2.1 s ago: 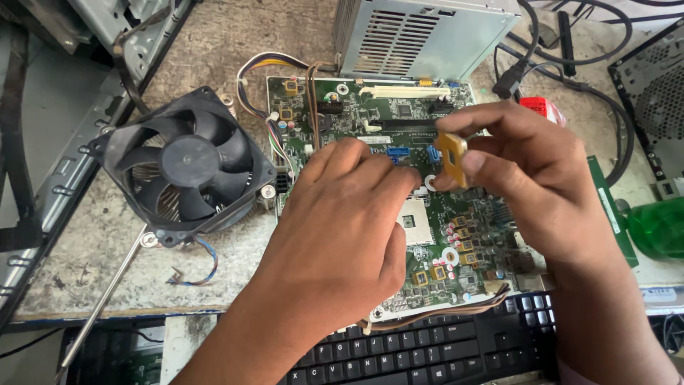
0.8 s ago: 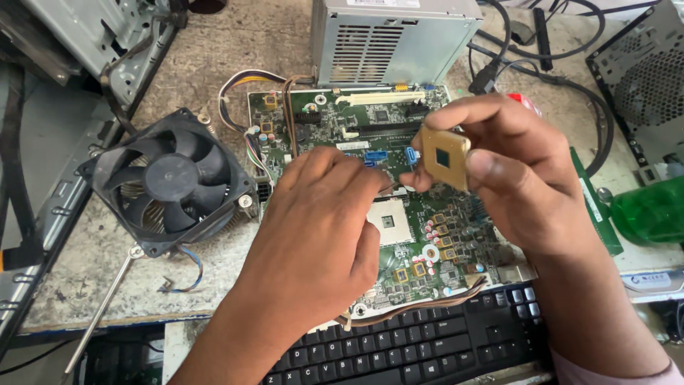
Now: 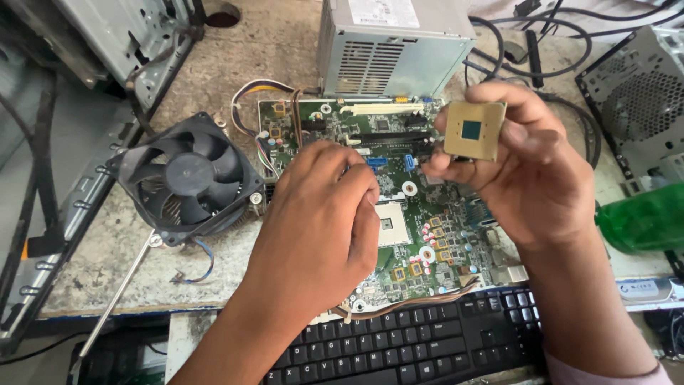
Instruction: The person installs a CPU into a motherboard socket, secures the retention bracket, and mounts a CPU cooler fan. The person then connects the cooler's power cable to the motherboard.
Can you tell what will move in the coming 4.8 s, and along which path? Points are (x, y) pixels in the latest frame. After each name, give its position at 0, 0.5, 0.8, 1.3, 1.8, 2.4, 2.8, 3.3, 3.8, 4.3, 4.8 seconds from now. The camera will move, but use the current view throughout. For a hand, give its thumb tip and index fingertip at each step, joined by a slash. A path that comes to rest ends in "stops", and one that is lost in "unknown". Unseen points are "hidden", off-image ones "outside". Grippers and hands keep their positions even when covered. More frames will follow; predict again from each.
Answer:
square CPU chip: (472, 130) (501, 160) (495, 169) (458, 190) (425, 198) (402, 217) (393, 226) stops
right hand: (515, 125)/(476, 101) (557, 159)/(508, 142) (548, 164)/(498, 144) (504, 193)/(452, 161) (434, 226)/(412, 172) (405, 253)/(387, 199) (400, 260)/(383, 207) (397, 259)/(383, 208) (397, 258)/(384, 209) (399, 259)/(386, 217) (399, 256)/(383, 212)

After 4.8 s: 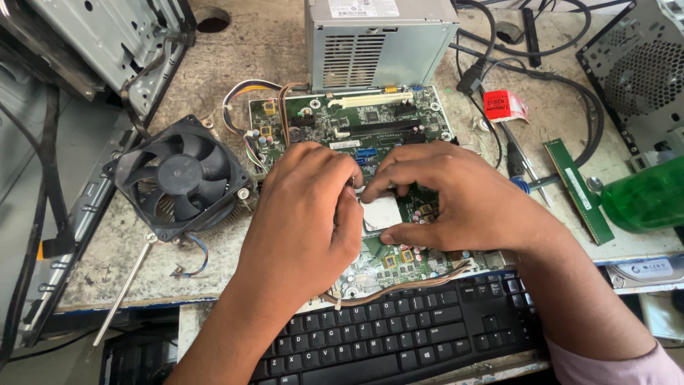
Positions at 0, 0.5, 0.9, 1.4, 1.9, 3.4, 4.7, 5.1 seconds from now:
right hand: (389, 242)/(370, 200) (388, 240)/(369, 197) (387, 240)/(368, 198) (388, 241)/(367, 197) (387, 243)/(366, 197) (385, 242)/(365, 198) (384, 210)/(380, 198) (391, 205)/(385, 198)

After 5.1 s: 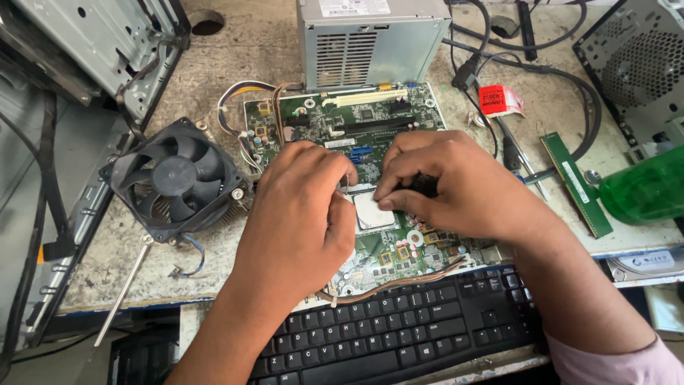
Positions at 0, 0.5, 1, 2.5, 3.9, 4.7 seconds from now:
left hand: (336, 196)/(347, 182) (335, 194)/(346, 181) (332, 195)/(348, 166) (333, 197)/(348, 171) stops
right hand: (387, 202)/(380, 196) (424, 202)/(380, 211) (405, 188)/(353, 168) (408, 182)/(392, 185) (395, 188)/(388, 177) (403, 191)/(390, 186)

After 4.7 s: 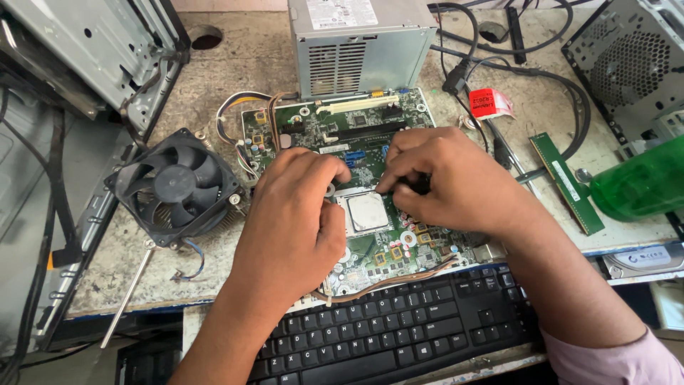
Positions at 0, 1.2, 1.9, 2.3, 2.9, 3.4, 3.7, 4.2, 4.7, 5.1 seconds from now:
black CPU cooler fan with heatsink: (174, 184) (174, 184) (168, 174) (370, 138) (372, 150) (369, 168) (368, 182) (369, 201) (365, 202) (364, 207)
left hand: (327, 202)/(340, 178) (248, 190)/(165, 101) (238, 209)/(140, 71) (413, 205)/(397, 34) (422, 214)/(387, 74) (293, 108)/(318, 75) (282, 146)/(300, 120) (329, 192)/(323, 148) (325, 182)/(323, 162) (324, 177)/(318, 179)
right hand: (397, 193)/(384, 188) (396, 178)/(378, 170) (389, 165)/(378, 138) (404, 224)/(403, 56) (405, 225)/(402, 121) (383, 224)/(408, 155) (386, 232)/(407, 169) (400, 239)/(413, 185) (398, 240)/(416, 186) (397, 250)/(409, 193)

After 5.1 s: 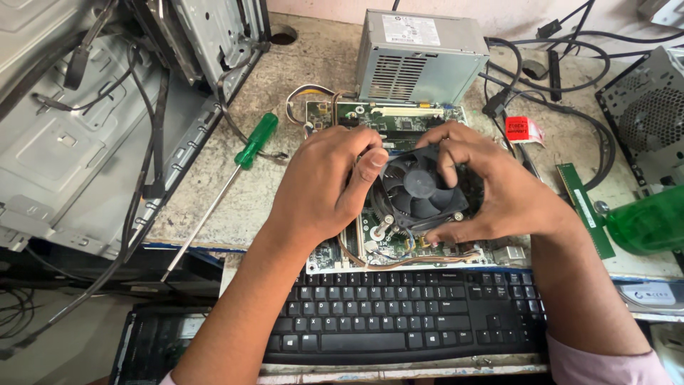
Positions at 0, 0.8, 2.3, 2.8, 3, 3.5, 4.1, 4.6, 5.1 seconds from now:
black CPU cooler fan with heatsink: (419, 185) (421, 182) (405, 195) stops
left hand: (389, 152)/(373, 161) (401, 164)/(388, 149) (382, 156)/(389, 148) (378, 157)/(388, 152) (379, 162)/(390, 149) (377, 162)/(388, 149) (390, 157)/(385, 163) (391, 158)/(388, 162) (384, 165)/(385, 160)
right hand: (432, 238)/(455, 185) (428, 231)/(434, 159) (403, 258)/(399, 246) (395, 265)/(384, 245) (405, 250)/(388, 241) (401, 254)/(392, 243) (406, 257)/(394, 247) (406, 256)/(393, 247) (408, 257)/(388, 247)

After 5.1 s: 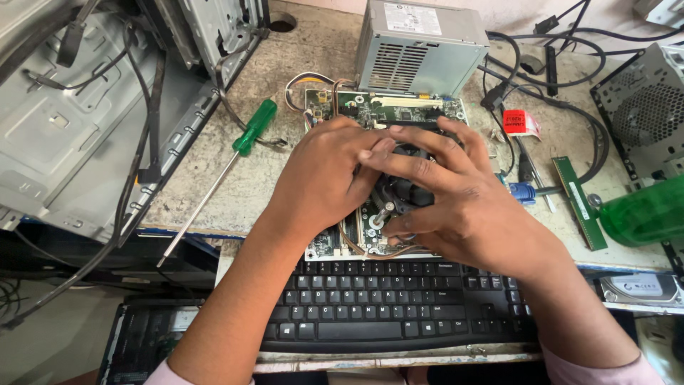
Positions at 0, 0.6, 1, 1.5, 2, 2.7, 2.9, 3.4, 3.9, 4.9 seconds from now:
left hand: (386, 155)/(387, 150) (387, 155)/(388, 149) (382, 158)/(385, 152) (379, 158)/(385, 152) (388, 144)/(387, 151) (383, 151)/(389, 137) (379, 156)/(387, 135) (377, 157)/(388, 140) (377, 159)/(382, 151) (383, 146)/(385, 134)

